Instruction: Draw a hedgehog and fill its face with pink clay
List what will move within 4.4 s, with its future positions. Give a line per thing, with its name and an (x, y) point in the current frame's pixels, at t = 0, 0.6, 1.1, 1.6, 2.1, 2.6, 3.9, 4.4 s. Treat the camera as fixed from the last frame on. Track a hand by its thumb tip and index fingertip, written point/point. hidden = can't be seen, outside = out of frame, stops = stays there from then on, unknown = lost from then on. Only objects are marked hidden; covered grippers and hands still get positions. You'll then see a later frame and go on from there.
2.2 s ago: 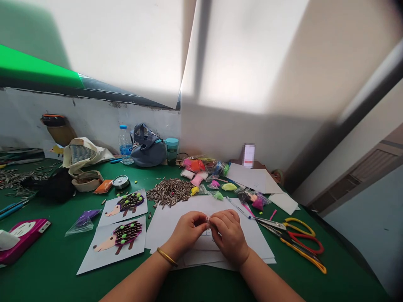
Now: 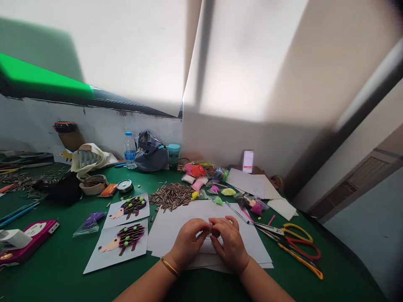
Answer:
small bag of brown clay: (215, 232) (215, 231) (216, 229) (217, 231) (216, 233) (210, 231) (230, 214) (230, 214)
small bag of pale pink clay: (253, 203) (253, 203) (253, 203) (253, 203) (253, 203) (253, 203) (245, 194) (205, 221)
left hand: (209, 230)/(213, 230) (210, 231)/(214, 228) (210, 231)/(213, 227) (207, 229)/(210, 228) (207, 231)/(205, 228) (208, 229)/(211, 235) (205, 239)/(204, 219) (200, 223)/(201, 222)
right hand: (214, 234)/(211, 231) (217, 231)/(213, 232) (218, 231)/(212, 227) (215, 236)/(214, 224) (214, 234)/(212, 229) (208, 233)/(207, 228) (245, 194)/(244, 188) (214, 226)/(210, 216)

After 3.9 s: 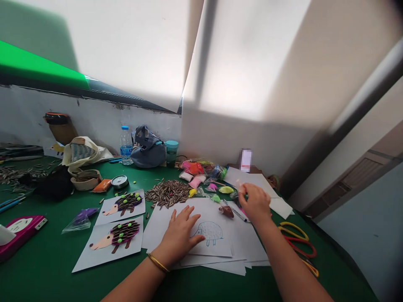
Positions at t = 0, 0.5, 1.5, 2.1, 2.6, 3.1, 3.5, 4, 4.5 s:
small bag of pale pink clay: (243, 192) (203, 218) (206, 222) (203, 225) (203, 225) (202, 226) (203, 226) (204, 225) (203, 222)
left hand: (202, 237)/(201, 217) (197, 220)/(198, 220) (203, 225)/(206, 221) (202, 221)/(200, 225) (204, 230)/(204, 227) (202, 227)/(201, 230) (202, 226)/(202, 230) (202, 224)/(203, 227) (199, 221)/(202, 221)
right hand: (243, 192)/(242, 186) (212, 223)/(208, 213) (210, 225)/(208, 224) (205, 231)/(206, 221) (208, 229)/(203, 229) (207, 229)/(204, 230) (207, 229)/(203, 229) (207, 229)/(204, 225) (209, 228)/(205, 220)

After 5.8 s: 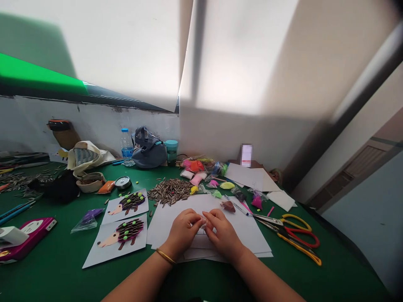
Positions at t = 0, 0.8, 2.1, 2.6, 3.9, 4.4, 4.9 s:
small bag of pale pink clay: (205, 221) hidden (224, 202) stops
left hand: (204, 220)/(205, 225) (200, 212)/(200, 209) (201, 213)/(197, 215) (200, 214)/(200, 211) (202, 215)/(202, 212) (204, 217)/(203, 219) (205, 216)/(204, 216)
right hand: (206, 226)/(201, 213) (228, 207)/(221, 199) (214, 219)/(205, 211) (213, 220)/(205, 212) (216, 221)/(208, 213) (216, 222)/(208, 213) (214, 223)/(207, 214)

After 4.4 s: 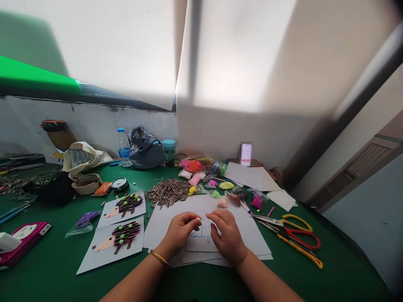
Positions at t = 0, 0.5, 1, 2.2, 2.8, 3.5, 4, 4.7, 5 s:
small piece of pale pink clay: (199, 219) (199, 218) (200, 218) (205, 223) stops
left hand: (201, 220)/(201, 221) (203, 219)/(202, 218) (205, 222)/(203, 220) (204, 226)/(205, 219) (205, 223)/(201, 212) (207, 229)/(208, 220) (206, 224)/(209, 222) (205, 224)/(203, 229) (204, 222)/(206, 220)
right hand: (214, 224)/(206, 216) (212, 225)/(205, 216) (212, 225)/(205, 217) (210, 224)/(207, 225) (208, 225)/(205, 225) (208, 227)/(205, 228) (207, 226)/(204, 228) (205, 229)/(203, 230) (205, 227)/(204, 232)

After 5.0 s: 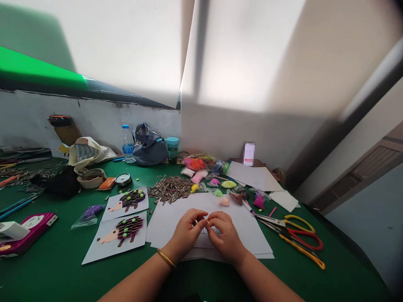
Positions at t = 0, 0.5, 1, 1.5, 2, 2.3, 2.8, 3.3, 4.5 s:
left hand: (206, 219)/(208, 217) (207, 221)/(208, 217) (207, 220)/(207, 218) (209, 222)/(208, 221) (207, 221)/(206, 224) (207, 220)/(206, 222) (207, 221)/(205, 224) (206, 221)/(205, 224) (192, 244)/(196, 221)
right hand: (207, 224)/(206, 229) (208, 224)/(207, 229) (208, 224)/(207, 230) (208, 223)/(207, 226) (208, 224)/(206, 225) (208, 223)/(207, 226) (206, 227)/(205, 225) (209, 224)/(207, 226) (209, 214)/(210, 217)

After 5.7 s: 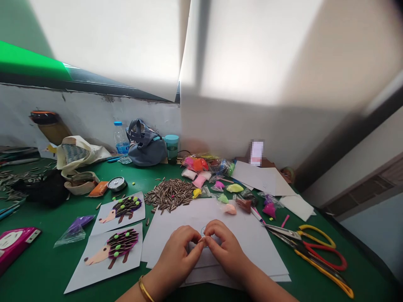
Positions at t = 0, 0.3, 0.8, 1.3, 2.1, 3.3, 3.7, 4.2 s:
left hand: (204, 242)/(202, 248) (203, 238)/(201, 247) (205, 238)/(201, 245) (206, 239)/(200, 245) (204, 237)/(202, 239) (205, 238)/(202, 243) (204, 238)/(202, 243) (197, 238)/(199, 239)

